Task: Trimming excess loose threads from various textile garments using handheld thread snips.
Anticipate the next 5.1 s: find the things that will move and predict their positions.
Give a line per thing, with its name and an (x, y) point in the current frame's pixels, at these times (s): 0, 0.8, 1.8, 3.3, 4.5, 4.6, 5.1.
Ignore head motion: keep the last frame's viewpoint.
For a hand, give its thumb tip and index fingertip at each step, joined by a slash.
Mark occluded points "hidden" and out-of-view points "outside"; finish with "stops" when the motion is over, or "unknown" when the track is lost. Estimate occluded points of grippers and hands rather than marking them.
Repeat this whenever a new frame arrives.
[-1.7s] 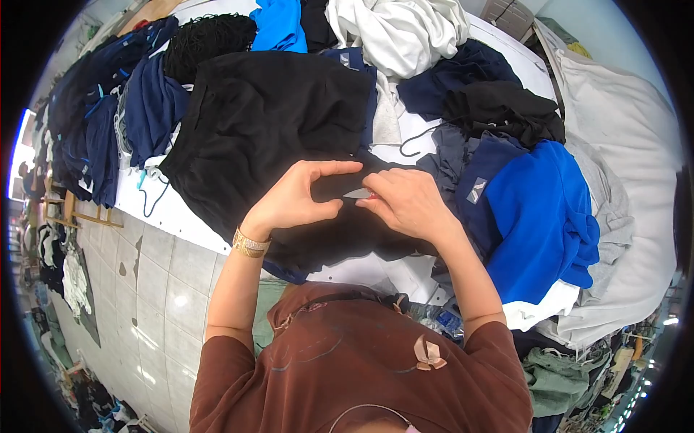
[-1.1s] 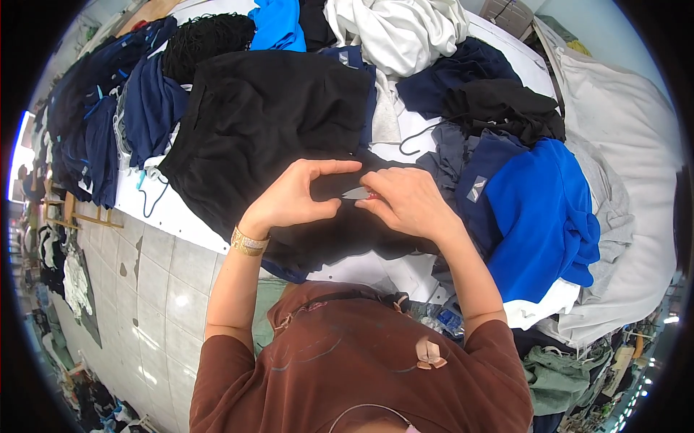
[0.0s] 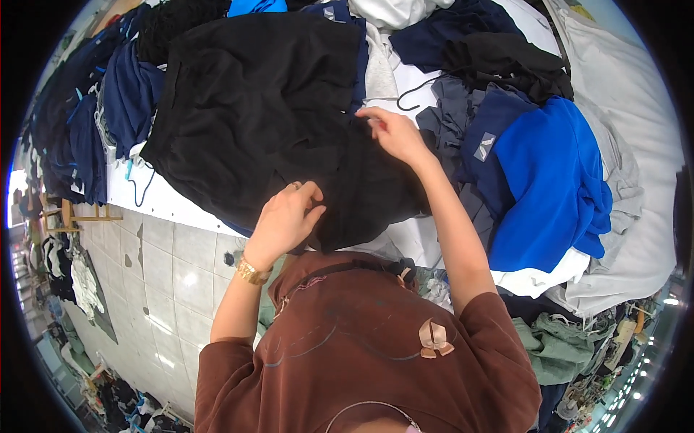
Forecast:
red-handled thread snips: (378, 124) (408, 165) hidden (450, 40) hidden outside (380, 119)
black shorts: (358, 186) (365, 187) (514, 53) (246, 94) stops
black shorts: (504, 62) (504, 62) hidden (517, 63) (413, 44) (366, 102) (322, 163)
left hand: (321, 212)/(316, 199) (301, 187)/(294, 175) (335, 229)/(308, 159) (167, 105)/(155, 89) (371, 83)/(365, 74) (296, 102)/(292, 95) (259, 147)/(263, 147)
right hand: (375, 121)/(364, 111) (413, 167)/(405, 159) unknown

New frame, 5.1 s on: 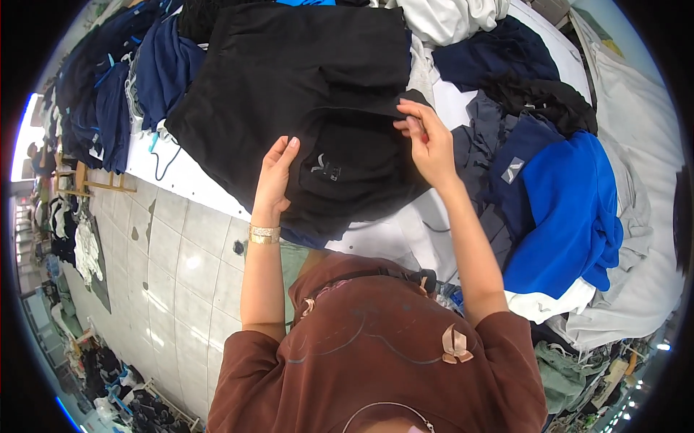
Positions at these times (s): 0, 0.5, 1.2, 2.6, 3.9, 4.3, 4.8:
red-handled thread snips: (419, 130) (416, 202) (356, 161) (418, 157) (407, 179) (419, 172) (414, 172)
black shorts: (356, 165) (364, 167) (365, 171) (375, 164) (375, 152) stops
left hand: (295, 140)/(299, 140) (301, 162)/(297, 167) (291, 164)/(285, 166) (344, 169)/(343, 160) (384, 169)/(391, 164) (370, 156)/(382, 174) (376, 160)/(393, 158)
right hand: (409, 120)/(402, 109) (401, 197)/(407, 195) (344, 166)/(332, 152) (410, 157)/(418, 154) (400, 172)/(405, 161) (412, 174)/(419, 164) unknown

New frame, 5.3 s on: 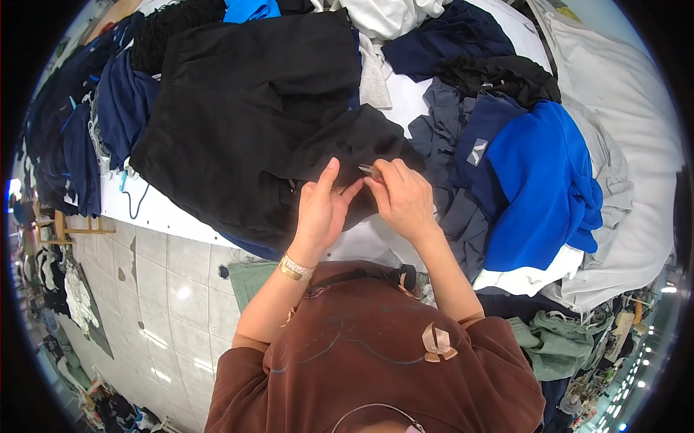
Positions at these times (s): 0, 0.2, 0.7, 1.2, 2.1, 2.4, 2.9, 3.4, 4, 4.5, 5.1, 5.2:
red-handled thread snips: (372, 172) (371, 172) (370, 172) (417, 159) (380, 183) (403, 190) (382, 174) (382, 172) (411, 157) (355, 142) (388, 87) (438, 29)
black shorts: (336, 154) (336, 154) (336, 154) (341, 165) (332, 152) (345, 147) (343, 150) (343, 151) (348, 169) (326, 178) (338, 176) (347, 160)
left hand: (331, 162)/(350, 159) (332, 164)/(349, 161) (336, 166)/(352, 165) (287, 142)/(295, 137) (344, 156)/(350, 164) (352, 155)/(362, 158) (344, 159)/(357, 161) (350, 161)/(349, 175) (327, 151)/(333, 163) (288, 212)/(278, 210) (296, 222)/(293, 215) (279, 203)/(276, 201)
right hand: (372, 180)/(379, 167) (369, 180)/(377, 167) (369, 180)/(377, 170) (406, 161)/(416, 153) (371, 180)/(374, 176) (381, 188)/(388, 165) (378, 180)/(386, 169) (378, 182)/(385, 167) (382, 157)/(385, 165) (337, 172)/(355, 137) (385, 96)/(377, 85) (425, 32)/(418, 24)

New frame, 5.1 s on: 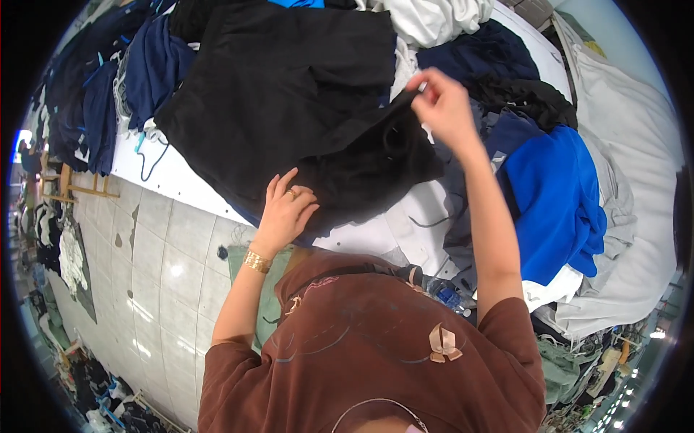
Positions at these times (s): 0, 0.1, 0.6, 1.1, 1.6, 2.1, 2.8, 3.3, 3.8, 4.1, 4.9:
red-handled thread snips: (424, 91) (478, 46) outside outside (552, 2) (504, 95) (437, 194) (417, 196) (424, 194) (424, 188) (407, 201)
black shorts: (363, 168) (377, 152) (347, 94) (361, 88) (353, 103) (340, 134) (357, 151) (371, 139) (371, 132) stops
left hand: (312, 208)/(311, 200) (301, 185)/(298, 181) (223, 47)/(212, 72) (228, 29)/(215, 54) (226, 54)/(234, 53) (236, 71)/(216, 76) (386, 227)/(384, 219) (375, 170)/(374, 180) (372, 174)/(373, 177) (371, 176)/(372, 177) unknown
right hand: (419, 99)/(414, 88) (466, 47)/(461, 38) outside outside/(527, 0) outside/(525, 3) outside (417, 192)/(422, 194) (395, 192)/(395, 189) (401, 197)/(397, 185) (403, 188)/(398, 179) (386, 199)/(388, 195)

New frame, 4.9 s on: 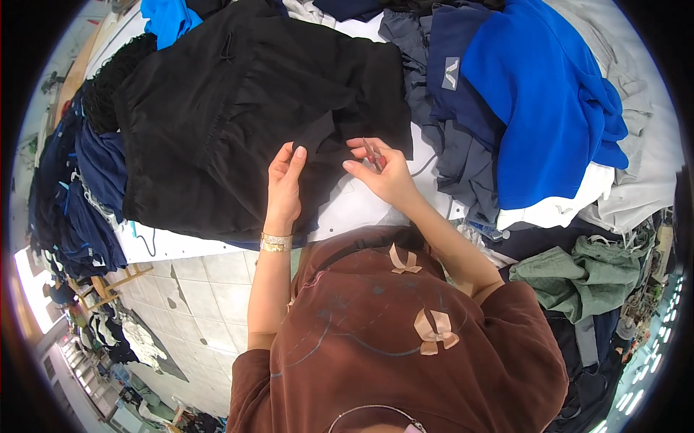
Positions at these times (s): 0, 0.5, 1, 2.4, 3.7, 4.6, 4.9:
red-handled thread snips: (373, 157) (381, 155) (414, 110) (390, 59) (398, 113) (366, 134) (375, 128)
black shorts: (299, 107) (298, 104) (296, 127) (311, 139) (294, 136) (284, 130) (285, 128)
right hand: (349, 167)/(351, 160) (350, 161)/(352, 156) (390, 107)/(388, 105) (387, 67)/(393, 62) (383, 115)/(382, 109) (350, 129)/(342, 117) (357, 127)/(356, 105)

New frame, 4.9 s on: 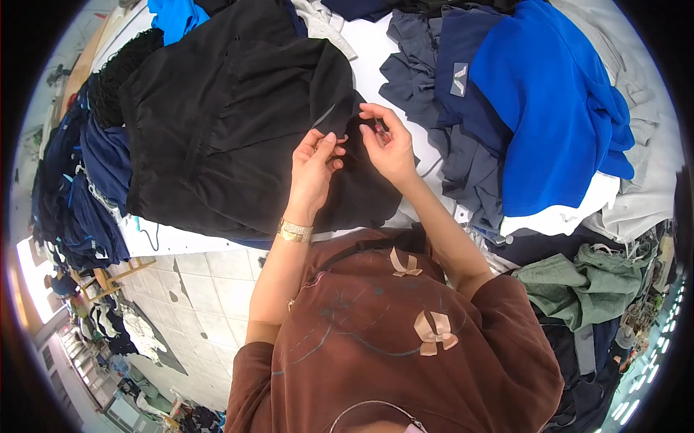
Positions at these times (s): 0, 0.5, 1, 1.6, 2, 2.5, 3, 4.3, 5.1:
red-handled thread snips: (382, 130) (405, 104) (267, 29) (370, 104) (328, 146) hidden hidden (141, 90) (407, 161)
black shorts: (291, 128) (293, 132) (284, 137) (304, 163) (302, 168) (282, 114) (316, 91) (221, 112) (213, 123)
left hand: (331, 133)/(333, 136) (362, 174)/(364, 169) (207, 168)/(189, 161) (233, 219)/(231, 212) (252, 214)/(243, 196) (187, 203)/(173, 211) (227, 163)/(196, 192) (174, 175)/(146, 164) (150, 170)/(119, 165)
right hand: (364, 128)/(363, 106) (388, 98)/(388, 83) (255, 41)/(264, 34) (343, 118)/(349, 108) (330, 154)/(328, 137) unknown

